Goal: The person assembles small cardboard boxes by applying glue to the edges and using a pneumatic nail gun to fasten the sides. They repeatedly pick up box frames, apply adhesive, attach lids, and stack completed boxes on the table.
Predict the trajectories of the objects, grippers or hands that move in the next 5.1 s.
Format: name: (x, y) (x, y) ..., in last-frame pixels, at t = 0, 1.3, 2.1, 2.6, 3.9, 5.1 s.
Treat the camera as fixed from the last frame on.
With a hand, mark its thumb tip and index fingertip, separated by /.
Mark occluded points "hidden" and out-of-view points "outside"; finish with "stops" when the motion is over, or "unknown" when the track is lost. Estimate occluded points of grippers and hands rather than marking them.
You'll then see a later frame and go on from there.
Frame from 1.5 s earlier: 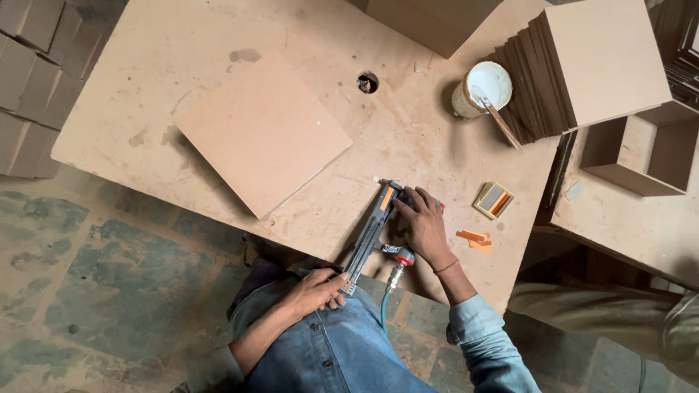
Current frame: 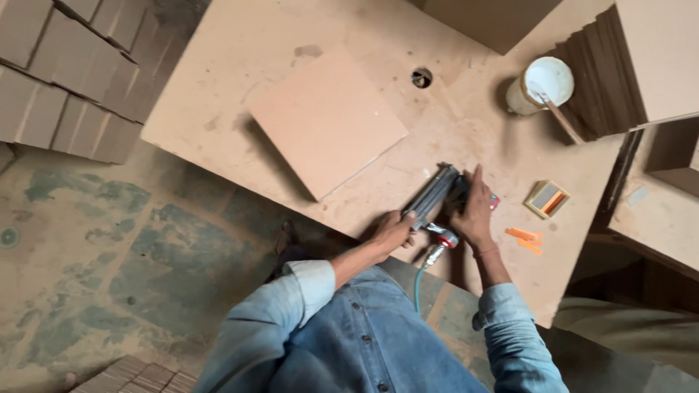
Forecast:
pneumatic nail gun: (450, 202) (438, 152) (418, 172) (387, 194) (410, 235) (365, 250)
closed square box: (327, 121) (325, 118) (326, 119) (325, 120) (345, 137) (354, 157)
left hand: (415, 213)/(415, 224) (378, 161)/(383, 143) (366, 172)/(380, 152) (349, 145)/(372, 121) (321, 184)/(314, 127) (306, 205)/(307, 188)
right hand: (458, 208)/(481, 166) (440, 179)/(440, 161) (421, 201)/(421, 186) (395, 224)/(397, 211) (405, 263)/(410, 248) (348, 279)/(361, 255)

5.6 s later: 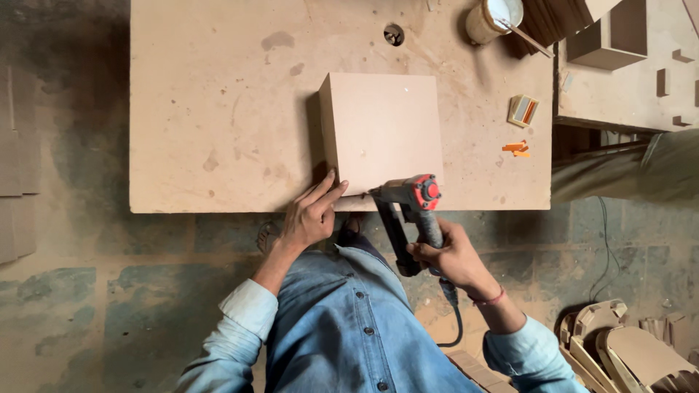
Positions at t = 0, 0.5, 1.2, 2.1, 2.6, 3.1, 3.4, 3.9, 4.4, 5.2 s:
pneumatic nail gun: (411, 216) (396, 221) (482, 179) (465, 138) (467, 137) (453, 140) (495, 146) (491, 168) (461, 178) (417, 192)
closed square box: (383, 133) (383, 133) (383, 133) (361, 136) (232, 150) (324, 118) (383, 110) stops
left hand: (327, 203)/(344, 182) (323, 205)/(346, 182) (355, 197)/(343, 181) (320, 111)/(301, 92) (331, 131)/(324, 102) (318, 166)/(275, 137) (371, 178)/(355, 139) (372, 179)/(357, 144) (362, 180)/(353, 157) (338, 190)/(359, 157)
right hand: (411, 247)/(407, 222) (394, 251)/(391, 225) (474, 198)/(477, 199) (402, 128)/(404, 118) (444, 161)/(442, 147) (463, 153)/(458, 146) (492, 159)/(494, 163) (485, 186)/(482, 178) (454, 201)/(454, 189) (417, 217)/(414, 200)

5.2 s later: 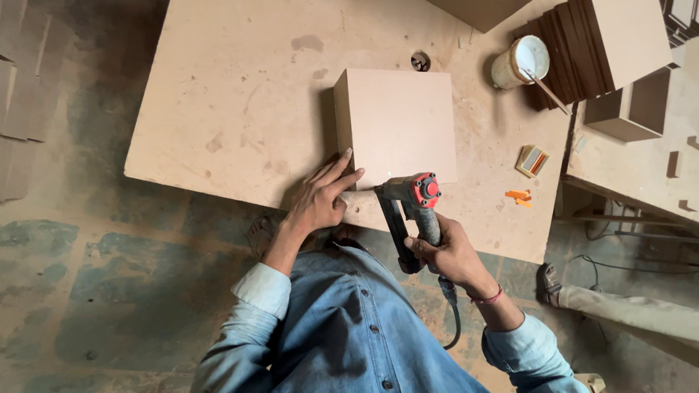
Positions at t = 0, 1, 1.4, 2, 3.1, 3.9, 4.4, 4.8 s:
pneumatic nail gun: (411, 214) (489, 188) (483, 194) stops
closed square box: (398, 127) (382, 126) (379, 140) outside outside hidden hidden hidden
open square box frame: (635, 100) (635, 100) (635, 100) (635, 100) (635, 100) (635, 100) (661, 95) outside
left hand: (335, 199)/(362, 171) (343, 160)/(322, 133) (339, 172)/(323, 158) (345, 48)/outside outside (279, 78)/(270, 72) unknown
right hand: (407, 241)/(408, 224) (460, 182)/(466, 163) (427, 161)/(413, 160) (529, 18)/outside unknown

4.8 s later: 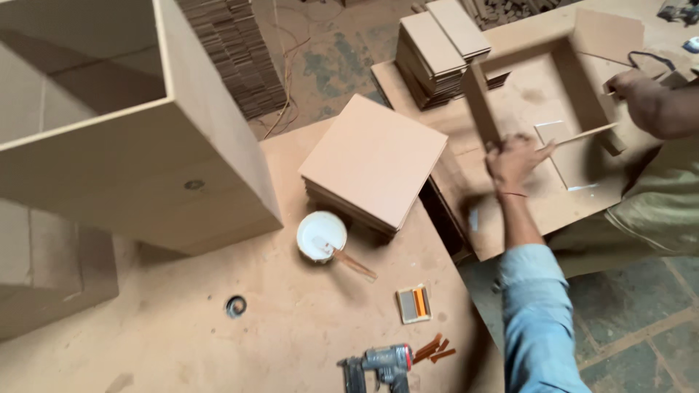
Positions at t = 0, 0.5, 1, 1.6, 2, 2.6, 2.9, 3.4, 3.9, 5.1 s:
open square box frame: (541, 96) (231, 387) outside outside outside outside outside outside outside outside
glue brush: (349, 261) (349, 261) (337, 240) (352, 260) (375, 281) outside outside outside outside outside
right hand: (487, 144)/(498, 146) outside (351, 235)/(355, 233) (363, 258)/(360, 264) (392, 289)/(384, 283) (336, 382)/(298, 386) (319, 388)/(279, 384) outside outside outside

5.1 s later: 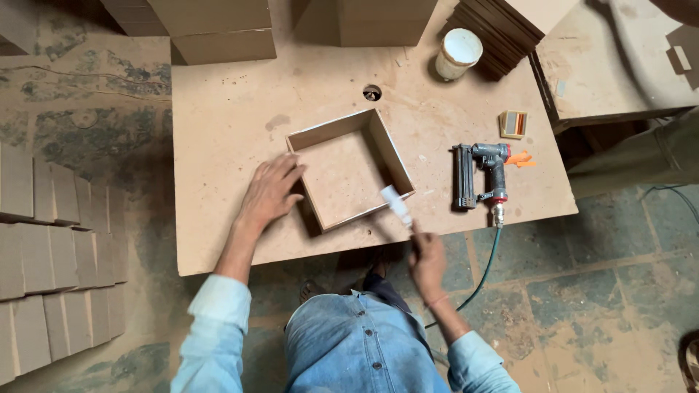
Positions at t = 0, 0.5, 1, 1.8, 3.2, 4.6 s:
open square box frame: (351, 169) (364, 162) (363, 164) (363, 164) (375, 206) (364, 208)
glue brush: (403, 213) (427, 218) (347, 239) (486, 62) stops
square lid panel: (543, 11) (543, 11) (543, 11) (543, 11) (399, 107) (359, 160)
left hand: (296, 195)/(301, 164) (358, 213)/(352, 193) (294, 208)/(285, 198) (297, 227)/(289, 218) (332, 181)/(300, 152) (347, 213)/(312, 180)
right hand: (409, 249)/(407, 223) (429, 243)/(433, 225) (380, 268)/(374, 240) (487, 81)/(485, 73) (466, 150)/(473, 135) (408, 175)/(410, 162)

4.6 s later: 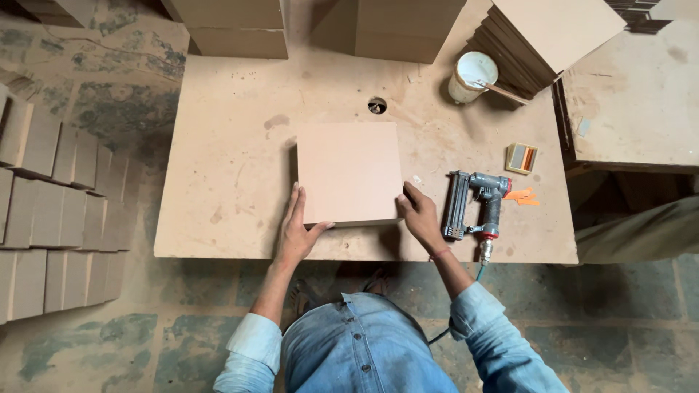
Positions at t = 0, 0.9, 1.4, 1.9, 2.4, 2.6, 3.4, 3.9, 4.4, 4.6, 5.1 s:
pneumatic nail gun: (476, 203) (479, 213) (426, 240) (416, 243) (375, 241) (362, 242) (372, 235) (399, 248) (442, 169) (432, 156) (424, 151)
open square box frame: (347, 222) (346, 221) (294, 172) (295, 169) (294, 166) (293, 166) (290, 163) (318, 231) (277, 213) stops
square lid panel: (348, 172) (346, 172) (337, 172) (333, 171) (325, 172) (320, 171) (312, 172) (327, 176) stops
left hand: (330, 224)/(300, 185) (323, 224)/(301, 190) (326, 227)/(305, 195) (327, 229)/(307, 195) (318, 228)/(308, 194) (311, 228)/(306, 196) (288, 233)/(302, 196) (306, 158)/(285, 138) (336, 124)/(303, 119) stops
right hand: (400, 195)/(406, 181) (475, 217)/(475, 214) (421, 261)/(425, 247) (412, 266)/(421, 262) (374, 267)/(379, 256) (361, 268)/(367, 259) (369, 257)/(375, 256) (404, 270)/(403, 253) (442, 191)/(442, 181) (441, 179)/(434, 164) (438, 172)/(428, 159)

